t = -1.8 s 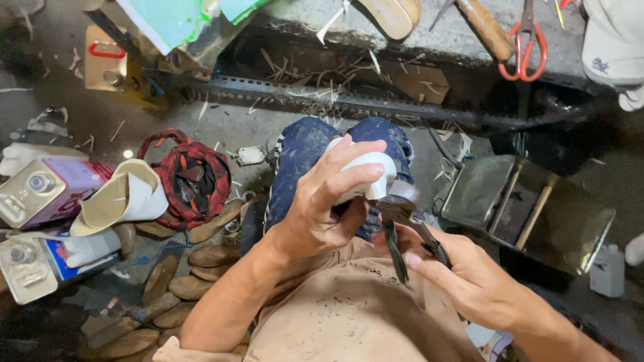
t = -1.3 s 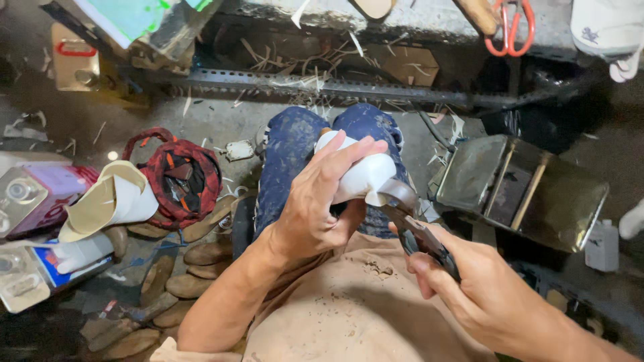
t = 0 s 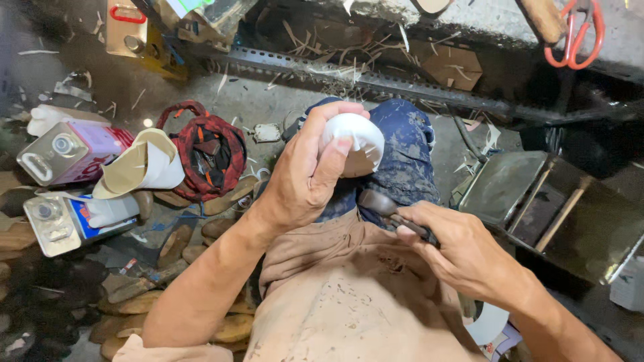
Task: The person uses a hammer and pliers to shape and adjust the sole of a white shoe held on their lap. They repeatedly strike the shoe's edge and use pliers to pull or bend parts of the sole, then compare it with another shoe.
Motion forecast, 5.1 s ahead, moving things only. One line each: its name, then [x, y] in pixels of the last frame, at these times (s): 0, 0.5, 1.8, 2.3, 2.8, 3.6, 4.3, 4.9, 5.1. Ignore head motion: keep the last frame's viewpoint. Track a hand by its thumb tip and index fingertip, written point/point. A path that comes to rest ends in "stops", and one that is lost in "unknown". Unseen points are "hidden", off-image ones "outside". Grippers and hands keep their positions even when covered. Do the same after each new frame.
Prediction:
white shoe on a wooden last: [354, 144] [348, 140] [353, 145] [351, 132] [360, 145] [373, 147] [389, 146] [376, 149] [377, 146]
black-handled pliers: [396, 216] [390, 176] [386, 204] [383, 169] [384, 202] [410, 241] stops
wooden-handled cobbler's hammer: [540, 14] [540, 14] [540, 14] [540, 14] [540, 14] outside [555, 161] [509, 152] [517, 150]
left hand: [345, 141]/[358, 113] [342, 144]/[357, 116] [344, 136]/[358, 111] [343, 133]/[360, 113] [355, 148]/[370, 124] [385, 156]/[370, 104] [406, 163]/[392, 99] [399, 163]/[380, 95] [394, 162]/[376, 94]
right hand: [402, 235]/[394, 217] [399, 201]/[383, 184] [401, 226]/[385, 209] [395, 191]/[378, 177] [395, 206]/[389, 196] outside [513, 180]/[511, 147] [490, 166]/[485, 143] [498, 158]/[489, 188]

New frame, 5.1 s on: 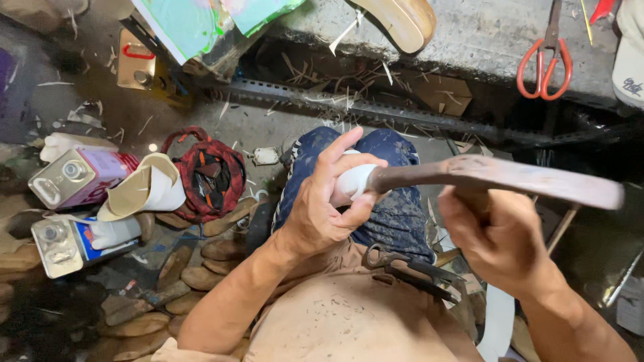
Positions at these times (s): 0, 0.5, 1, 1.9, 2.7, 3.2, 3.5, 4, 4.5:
white shoe on a wooden last: [353, 181] [349, 204] [348, 200] [346, 200] [344, 197] [344, 200] [336, 208] [351, 212] [354, 216]
wooden-handled cobbler's hammer: [475, 185] [380, 188] [387, 212] [369, 190] [353, 187] [361, 190] [423, 184] [429, 227] [453, 200]
left hand: [369, 195]/[350, 136] [333, 191]/[310, 164] [335, 191]/[310, 163] [332, 189]/[308, 160] [333, 190]/[306, 161] [334, 189]/[305, 157] [350, 231]/[328, 168] [362, 238]/[363, 197] [366, 239]/[369, 206]
right hand: [461, 192]/[457, 219] [380, 207]/[374, 196] [371, 213]/[372, 209] [368, 203]/[367, 210] [356, 214]/[356, 210] [367, 199]/[361, 184] [425, 193]/[414, 197] [421, 245]/[415, 235] [441, 208]/[439, 230]

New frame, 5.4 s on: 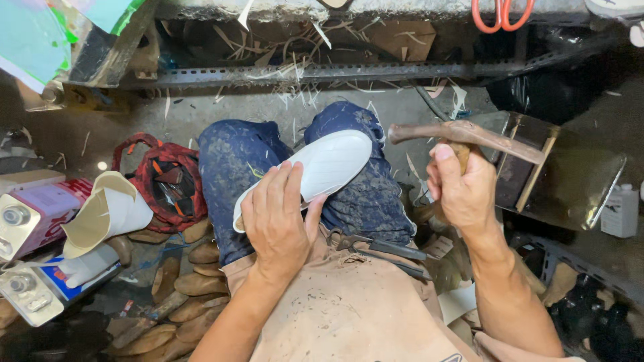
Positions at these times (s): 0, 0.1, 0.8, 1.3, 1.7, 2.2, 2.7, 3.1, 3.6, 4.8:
white shoe on a wooden last: [307, 177] [306, 175] [303, 184] [291, 188] [294, 183] [286, 203] [301, 186] [294, 178] stops
black-handled pliers: [374, 250] [374, 250] [374, 250] [373, 246] [397, 250] [396, 240] [354, 214] [338, 188] [338, 184] [340, 183]
wooden-handled cobbler's hammer: [459, 141] [423, 147] outside [409, 10] stops
left hand: [326, 193]/[299, 165] [328, 193]/[301, 164] [308, 217]/[306, 193] [254, 176]/[295, 151] [259, 170]/[300, 151] [276, 236]/[268, 199] [292, 171]/[301, 140] [286, 164]/[300, 138] [287, 162]/[304, 138] [287, 177]/[297, 146]
right hand: [435, 151]/[426, 176] [416, 150]/[415, 183] outside [391, 233]/[403, 232] [416, 236]/[406, 235] [411, 228]/[386, 229] [362, 227]/[360, 238] [361, 202]/[345, 210] [362, 199]/[352, 212] [371, 196]/[372, 205]

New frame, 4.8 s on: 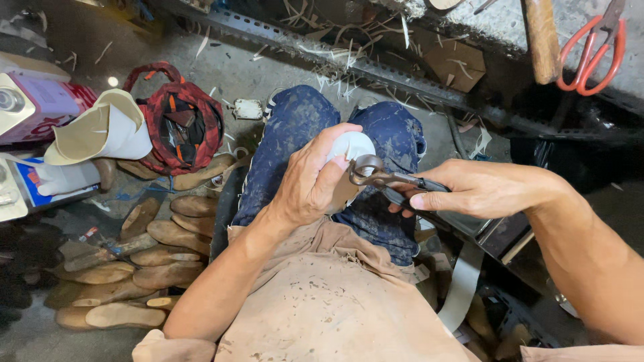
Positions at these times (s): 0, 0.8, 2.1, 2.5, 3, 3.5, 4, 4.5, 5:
white shoe on a wooden last: [348, 163] [346, 164] [345, 173] [359, 180] [363, 176] [358, 179] [362, 183] [350, 175] [351, 171]
black-handled pliers: [392, 182] [398, 202] [397, 203] [414, 210] [416, 211] [402, 213] [401, 222] [375, 236] [388, 193]
left hand: [342, 158]/[356, 131] [348, 170]/[353, 129] [352, 191]/[357, 147] [352, 196]/[381, 178] [360, 186]/[376, 159] [362, 187]/[375, 163] [365, 186]/[381, 164] [350, 166]/[370, 143] [350, 163]/[372, 144]
right hand: [414, 205]/[404, 215] [416, 222]/[398, 222] [400, 218]/[393, 212] [440, 238]/[421, 207] [459, 235]/[436, 205] [417, 237]/[413, 209] [427, 246]/[415, 211] [393, 253]/[385, 236] [398, 210]/[385, 203]

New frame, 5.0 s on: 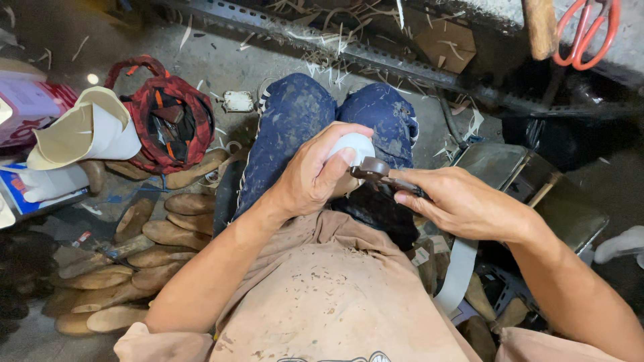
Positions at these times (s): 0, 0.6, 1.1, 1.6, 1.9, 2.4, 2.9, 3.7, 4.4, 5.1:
white shoe on a wooden last: [351, 157] [358, 160] [350, 165] [352, 178] [359, 174] [364, 168] [358, 167] [352, 162] [315, 166] [314, 167]
black-handled pliers: [388, 177] [389, 200] [380, 194] [361, 232] [384, 251] stops
wooden-handled cobbler's hammer: [538, 25] [538, 25] [538, 25] [538, 25] [538, 25] [479, 128] [413, 189] [474, 142] [327, 168] [362, 173]
left hand: [350, 148]/[371, 128] [363, 167]/[378, 143] [353, 168]/[370, 143] [360, 185]/[376, 159] [370, 180]/[379, 151] [379, 177]/[368, 122] [381, 177]/[364, 119] [363, 165]/[344, 102] [309, 145]/[277, 99] [307, 144]/[280, 101]
right hand: [400, 194]/[386, 188] [407, 223]/[409, 210] [392, 216]/[391, 208] [376, 243]/[370, 233] [509, 35]/[523, 6] [471, 144]/[473, 143] [411, 187]/[405, 168] [451, 158]/[452, 145] [371, 194]/[373, 190] [364, 176]/[366, 173]

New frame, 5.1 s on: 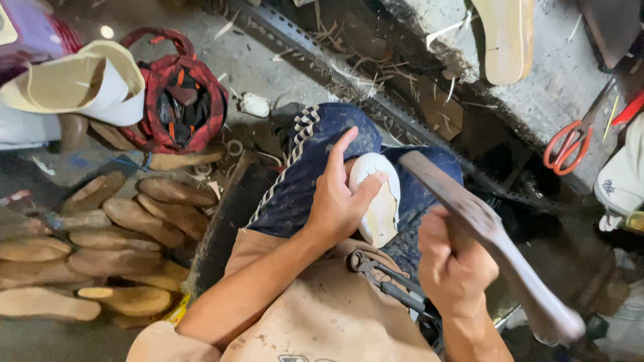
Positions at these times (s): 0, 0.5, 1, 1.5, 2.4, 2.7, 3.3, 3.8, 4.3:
white shoe on a wooden last: [375, 198] [376, 199] [377, 196] [391, 201] [382, 210] [384, 212] [388, 208] [395, 203] [408, 215]
wooden-handled cobbler's hammer: [471, 221] [462, 211] [459, 197] outside [512, 188] [525, 196] [640, 260] outside [626, 271]
left hand: [381, 178]/[356, 132] [382, 177]/[358, 131] [378, 171]/[360, 120] [427, 180]/[418, 129] [421, 177]/[407, 126] [425, 184]/[415, 125] [422, 224]/[427, 168] [429, 217]/[435, 174] [443, 234]/[451, 199]
right hand: [425, 218]/[422, 216] [421, 219]/[418, 217] [416, 211]/[413, 219] [518, 226]/[519, 211] [438, 201]/[434, 212] [442, 198]/[431, 209] [498, 238]/[482, 252] [494, 248]/[492, 245] [498, 247]/[496, 242]

